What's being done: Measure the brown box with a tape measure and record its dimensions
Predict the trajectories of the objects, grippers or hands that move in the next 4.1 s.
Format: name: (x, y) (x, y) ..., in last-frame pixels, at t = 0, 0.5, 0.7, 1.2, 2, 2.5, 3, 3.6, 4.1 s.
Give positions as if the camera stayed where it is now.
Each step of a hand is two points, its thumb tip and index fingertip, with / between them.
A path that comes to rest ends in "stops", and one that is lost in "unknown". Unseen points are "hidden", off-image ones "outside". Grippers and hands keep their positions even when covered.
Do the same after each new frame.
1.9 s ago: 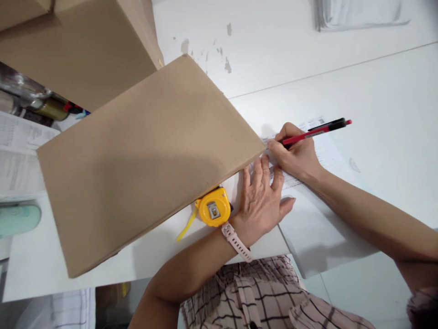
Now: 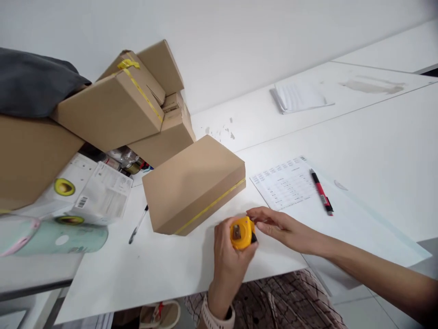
yellow tape measure: (241, 232) (161, 257) (117, 232) (128, 213) (131, 210) (133, 210) (152, 248) (225, 208) (226, 215)
left hand: (246, 241)/(236, 218) (168, 251)/(156, 233) (117, 224)/(117, 217) (119, 203)/(128, 204) (121, 201)/(131, 203) (118, 199)/(130, 204) (130, 257)/(149, 230) (198, 209)/(213, 206) (201, 212)/(213, 206)
right hand: (256, 223)/(246, 218) (246, 155)/(251, 162) (227, 128)/(235, 134) (213, 144)/(216, 147) (216, 145)/(218, 151) (217, 145)/(222, 153) (214, 141)/(220, 150) (168, 156)/(181, 157) (170, 158)/(184, 156)

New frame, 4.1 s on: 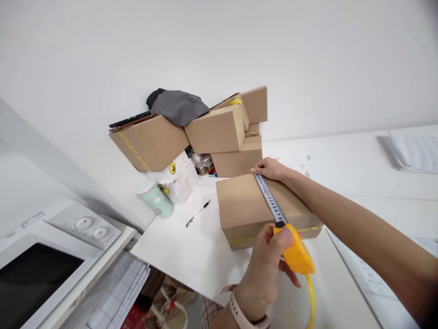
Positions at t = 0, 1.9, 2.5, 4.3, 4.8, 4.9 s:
brown cardboard box with yellow tape: (260, 208) (280, 213) (270, 188) (260, 206) stops
yellow tape measure: (295, 249) (213, 238) (282, 265) outside outside outside
left hand: (289, 229)/(289, 232) (208, 231)/(211, 220) (294, 262)/(285, 243) outside/(291, 302) outside/(339, 288) outside/(365, 293)
right hand: (248, 172)/(260, 175) (312, 182)/(312, 177) (288, 160)/(276, 159) (342, 245)/(330, 224) (434, 318)/(417, 321) (412, 318)/(392, 311)

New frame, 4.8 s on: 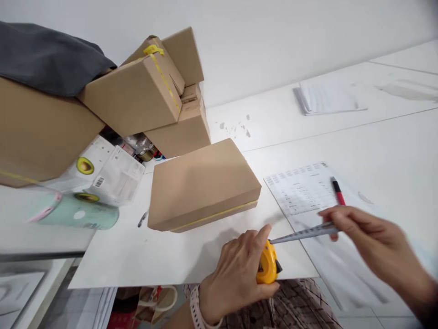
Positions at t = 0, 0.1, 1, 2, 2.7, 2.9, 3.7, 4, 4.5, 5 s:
yellow tape measure: (268, 262) (279, 260) (280, 240) stops
red and black pen: (339, 194) (339, 194) (330, 177) (317, 160) (314, 162) (314, 161) (315, 161) (316, 159) stops
left hand: (278, 291)/(271, 229) (287, 285)/(286, 225) (320, 239)/(296, 196) (309, 222)/(297, 194) (307, 219)/(295, 197) stops
right hand: (321, 222)/(313, 227) (311, 228)/(301, 227) (338, 178)/(337, 168) (287, 167)/(299, 175) (285, 170)/(296, 176) (285, 169)/(297, 176) stops

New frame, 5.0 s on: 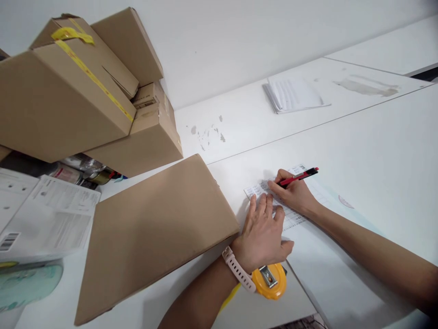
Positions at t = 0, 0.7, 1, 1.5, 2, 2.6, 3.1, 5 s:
yellow tape measure: (270, 279) (270, 279) (270, 279) (274, 283) (279, 287) outside outside outside
red and black pen: (297, 176) (298, 177) (306, 179) (323, 209) (348, 251) stops
left hand: (291, 240)/(279, 210) (292, 240)/(279, 210) (292, 241)/(280, 209) (302, 267)/(285, 227) (295, 310)/(275, 260) outside outside/(12, 278) outside/(254, 302)
right hand: (268, 183)/(279, 187) (269, 182)/(280, 187) (275, 174)/(281, 177) (319, 193)/(299, 183) (328, 210)/(310, 200) outside/(304, 326) (206, 183)/(219, 179) (164, 153)/(180, 161)

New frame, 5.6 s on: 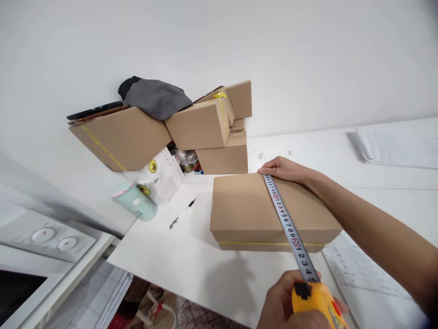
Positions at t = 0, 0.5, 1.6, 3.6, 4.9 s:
brown cardboard box with yellow tape: (269, 211) (269, 211) (262, 187) (242, 197) (242, 197)
yellow tape measure: (318, 306) (218, 278) (287, 291) outside (295, 257)
red and black pen: (429, 281) (429, 281) (429, 281) (429, 281) (431, 233)
left hand: (324, 326)/(319, 283) (221, 284)/(210, 247) (305, 316)/(289, 264) outside/(300, 302) (382, 301)/(360, 253)

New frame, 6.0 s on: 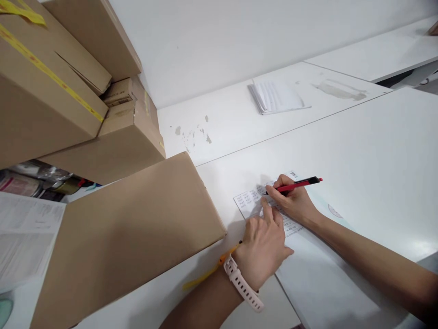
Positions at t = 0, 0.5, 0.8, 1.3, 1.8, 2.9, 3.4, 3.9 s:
red and black pen: (294, 186) (294, 187) (294, 186) (294, 185) (297, 184) (298, 183) (298, 183) (284, 191)
left hand: (291, 251)/(274, 208) (291, 251)/(274, 209) (292, 252)/(274, 210) (292, 251)/(274, 208) (292, 253)/(274, 210) (293, 252)/(274, 210) (293, 253)/(274, 210) (295, 256)/(277, 219)
right hand: (266, 186)/(277, 194) (266, 187)/(277, 194) (265, 186)/(278, 194) (266, 186)/(278, 194) (268, 185)/(280, 193) (271, 185)/(282, 192) (271, 185)/(282, 192) (277, 185)/(267, 180)

